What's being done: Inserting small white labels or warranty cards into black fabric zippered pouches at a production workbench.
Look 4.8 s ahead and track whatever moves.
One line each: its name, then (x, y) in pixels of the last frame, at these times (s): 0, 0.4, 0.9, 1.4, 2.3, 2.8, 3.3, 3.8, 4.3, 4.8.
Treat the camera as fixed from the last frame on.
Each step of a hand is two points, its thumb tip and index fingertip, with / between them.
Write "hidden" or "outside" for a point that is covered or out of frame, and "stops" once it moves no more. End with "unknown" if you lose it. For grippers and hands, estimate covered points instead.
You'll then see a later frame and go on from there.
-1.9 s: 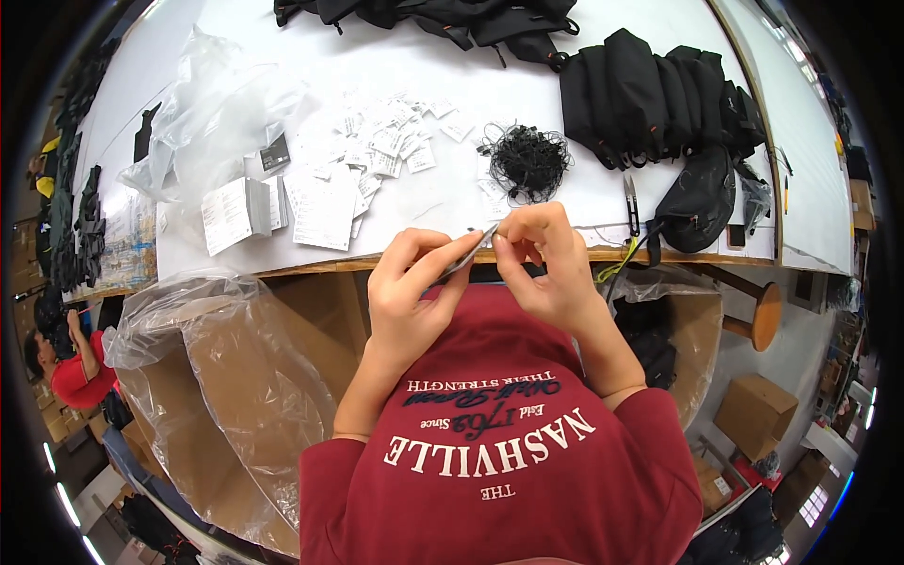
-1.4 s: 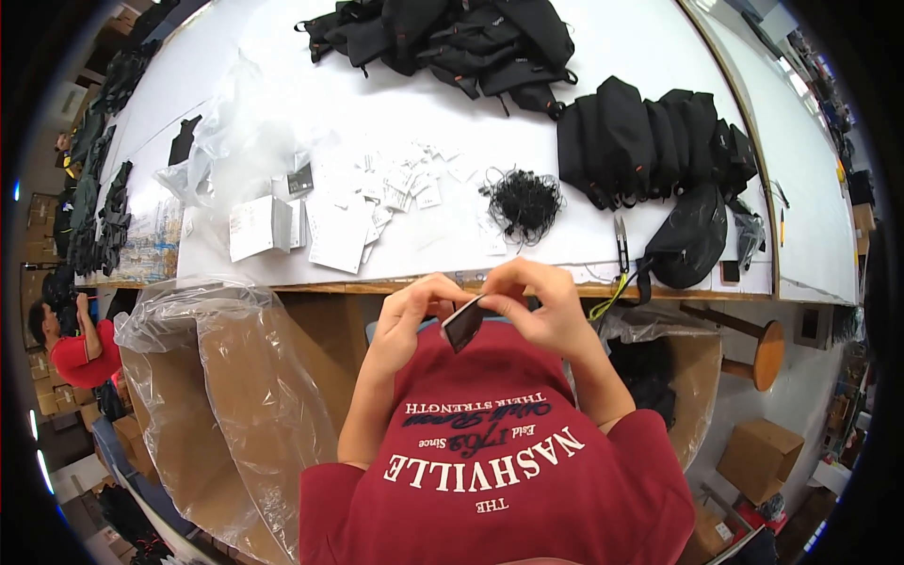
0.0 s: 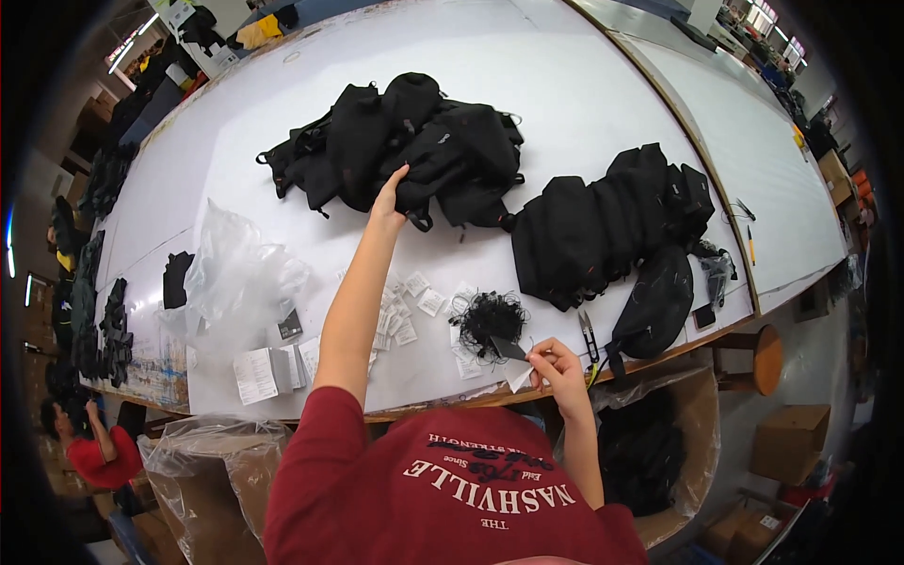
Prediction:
black zippered pouch: (445, 150) (430, 286) (441, 323) (481, 362) (472, 374) (472, 374) (471, 372) (487, 369) (466, 413) (461, 427)
black zippered pouch: hidden hidden (415, 368) (444, 366) stops
bunch of black pouches: hidden (385, 248) (391, 303) stops
black and white hang tag: (511, 357) (484, 363) (455, 390) hidden hidden hidden hidden (509, 434) (493, 458) (488, 458)
left hand: (405, 166)/(409, 172) (387, 298)/(380, 290) (406, 366)/(395, 357) (474, 419)/(483, 408) (473, 433)/(473, 428) (474, 434)/(472, 430) (489, 440)/(483, 436) (488, 429)/(488, 412) (458, 422)/(464, 411) (442, 439)/(452, 432)
right hand: (531, 355)/(528, 358) (496, 354)/(496, 356) (470, 386)/(472, 387) (487, 421)/(489, 412) (491, 424)/(489, 412) (483, 428)/(485, 415) (477, 397)/(485, 394) (515, 393)/(523, 391) (500, 434)/(505, 428) (493, 432)/(500, 429)

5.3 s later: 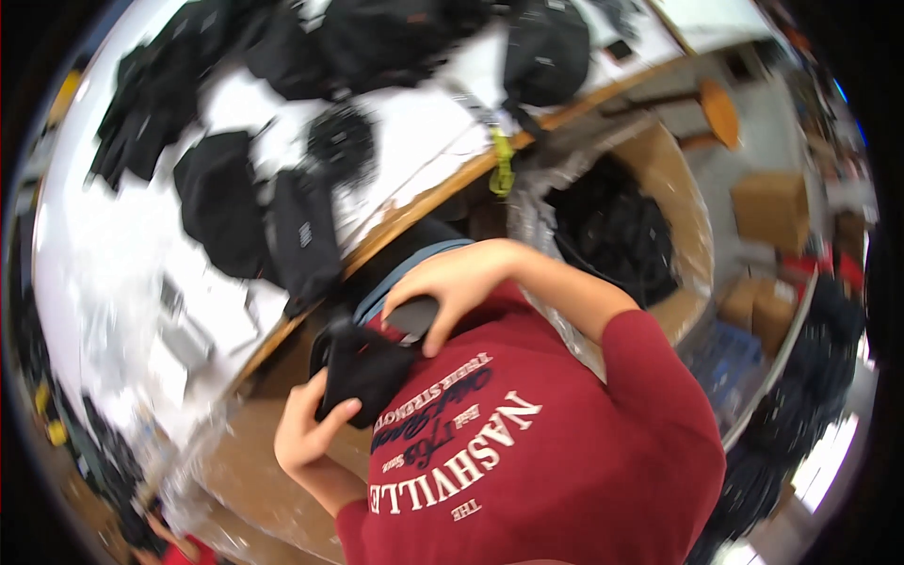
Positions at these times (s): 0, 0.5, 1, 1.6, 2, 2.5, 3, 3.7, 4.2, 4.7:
black zippered pouch: (364, 370) (336, 350) (402, 361) (373, 331) (367, 332) (358, 330) (277, 318) (248, 311) (254, 303) (290, 308)
black and white hang tag: (414, 315) (447, 231) (386, 148) (325, 243) hidden hidden hidden hidden hidden hidden
small white packet: hidden hidden hidden hidden hidden (190, 293) (306, 290) hidden hidden hidden
left hand: (360, 405)/(352, 378) (324, 368)/(317, 360) (397, 388)/(386, 379) (373, 362)/(350, 350) (378, 357)/(368, 342) (194, 279)/(192, 284) (266, 331)/(209, 301) (256, 315)/(249, 286) (257, 309)/(235, 291) (309, 304)/(285, 269)
right hand: (427, 353)/(388, 320) (464, 231)/(411, 203) (402, 147)/(388, 185) (371, 267)/(415, 246) (401, 341)/(406, 313) (414, 322)/(410, 300) (358, 294)/(337, 284) (311, 279)/(301, 273) (364, 298)/(323, 266) (291, 243)/(269, 217)

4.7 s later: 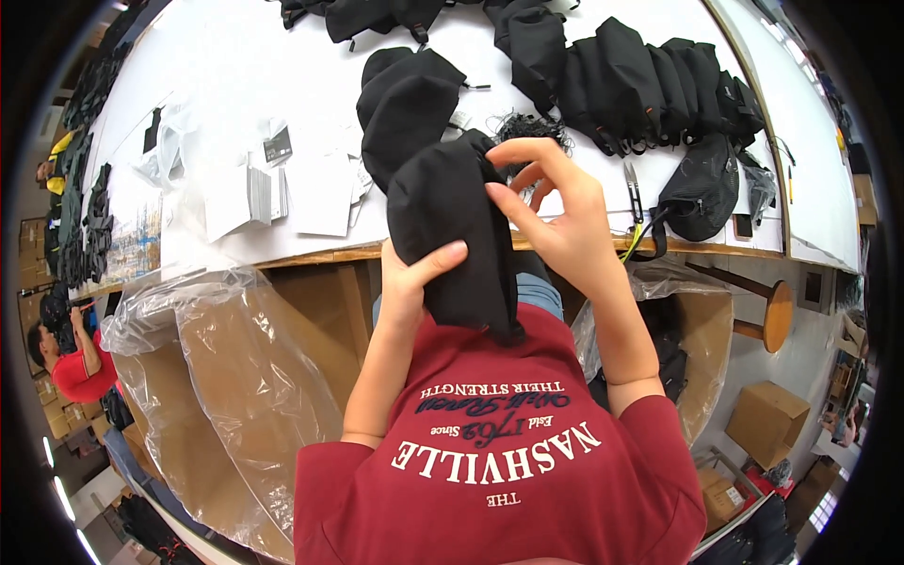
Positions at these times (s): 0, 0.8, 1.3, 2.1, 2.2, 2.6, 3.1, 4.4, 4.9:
black zippered pouch: (452, 237) (467, 284) (388, 215) (418, 191) (440, 181) (455, 208) (468, 224) (457, 330) (446, 309)
left hand: (459, 247)/(445, 205) (459, 200)/(471, 199) (317, 104)/(348, 114) (334, 119)/(353, 106) (341, 138)/(353, 114) (391, 233)/(380, 216) (418, 249)/(409, 231) (416, 350)/(405, 327) (389, 318)/(385, 293)
right hand: (499, 192)/(503, 160) (491, 213)/(495, 205) (453, 304)/(454, 296) (472, 265)/(473, 185) (504, 224)/(503, 163) (545, 192)/(531, 185) (524, 225)/(525, 182) (501, 319)/(501, 302) (496, 321)/(478, 277)

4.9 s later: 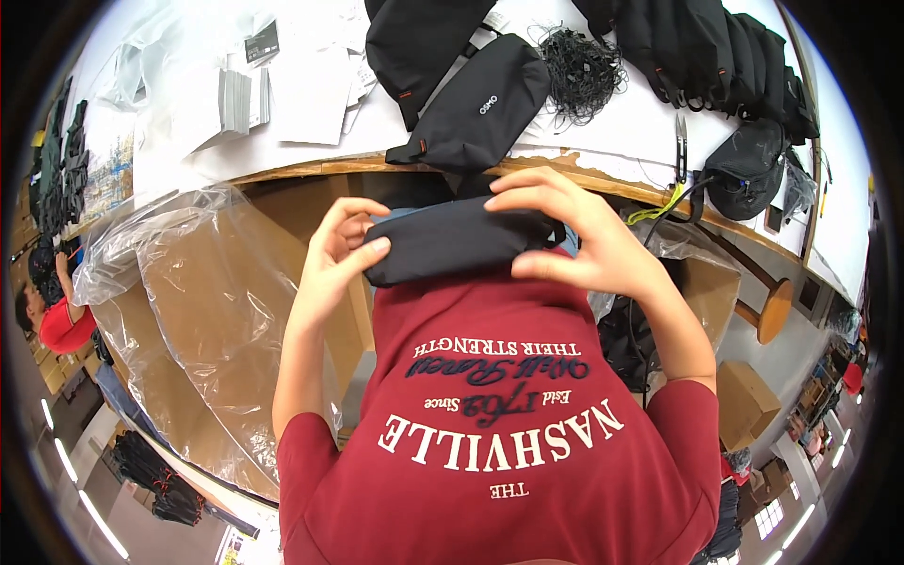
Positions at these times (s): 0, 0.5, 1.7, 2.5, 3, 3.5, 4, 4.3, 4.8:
black zippered pouch: (459, 240) (481, 244) hidden hidden hidden hidden hidden hidden hidden
black and white hang tag: hidden hidden hidden (260, 103) (302, 126) (425, 144) (475, 179) (479, 180) (482, 236)
thin black tag string: hidden hidden (576, 110) (694, 67) (672, 130) (654, 130) (512, 164) (510, 161) (507, 207)
left hand: (388, 245)/(384, 213) (404, 252)/(416, 226) (338, 115)/(293, 94) (268, 117)/(228, 109) (299, 151)/(261, 121) (403, 173)/(379, 127) (477, 197)/(470, 155) (476, 198)/(477, 160) (460, 213)/(485, 208)
right hand: (519, 263)/(504, 209) (542, 243)/(529, 219) (574, 111)/(585, 109) (695, 54)/(698, 60) (662, 129)/(672, 121) (642, 133)/(646, 137) (521, 167)/(533, 160) (518, 169)/(530, 160) (512, 208)/(516, 197)

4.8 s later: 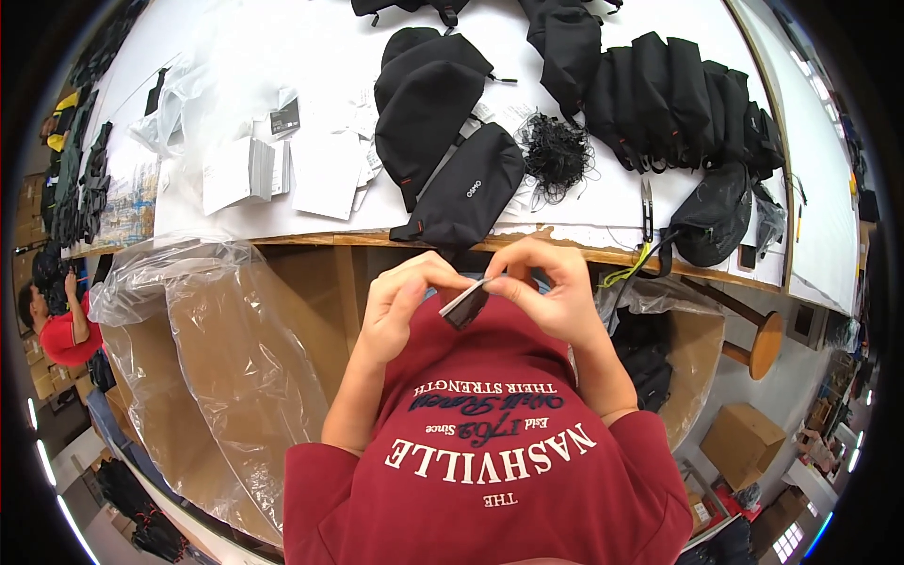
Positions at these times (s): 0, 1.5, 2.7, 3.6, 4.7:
black zippered pouch: (468, 188) (469, 191) (495, 214) (493, 214) (521, 196)
black and white hang tag: (465, 304) (496, 314) (492, 324) hidden hidden
thin black tag string: (484, 280) (485, 293) (475, 298) (492, 293) hidden
left hand: (446, 285)/(467, 281) (419, 256)/(404, 245) (459, 289)/(462, 285) (477, 297)/(474, 291) (523, 336)/(528, 322)
right hand: (489, 280)/(492, 271) (484, 292)/(488, 294) (480, 303)/(483, 298) (504, 289)/(509, 274) (510, 237)/(528, 232)

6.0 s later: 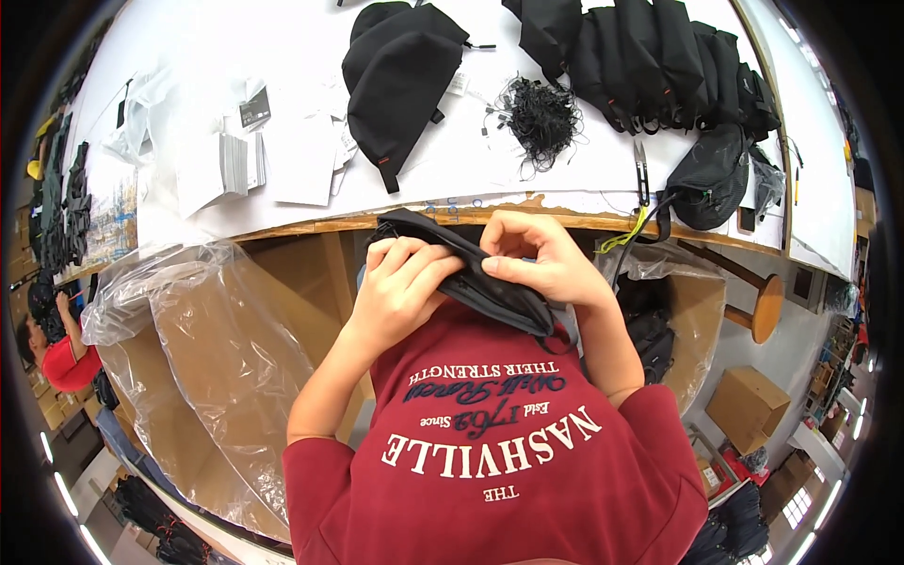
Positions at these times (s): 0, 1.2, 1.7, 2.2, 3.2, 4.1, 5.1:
black zippered pouch: (473, 275) (468, 311) (432, 267) (419, 246) (407, 247) (425, 233) (423, 200)
black and white hang tag: hidden (509, 277) (517, 262) (498, 258) (549, 136) (440, 243) hidden
small white packet: hidden (514, 174) (518, 143) (425, 238) (409, 245) (418, 223) hidden
left hand: (447, 285)/(456, 263) (449, 339)/(442, 322) (424, 319)/(421, 299) (414, 294)/(409, 274) (405, 290)/(400, 274) (425, 274)/(421, 254) (423, 209)/(426, 186)
right hand: (484, 267)/(492, 263) (508, 181)/(509, 159) (538, 150)/(539, 144) (512, 263)/(506, 176) (550, 150)/(549, 160) (459, 235)/(457, 229) (446, 221)/(467, 177)

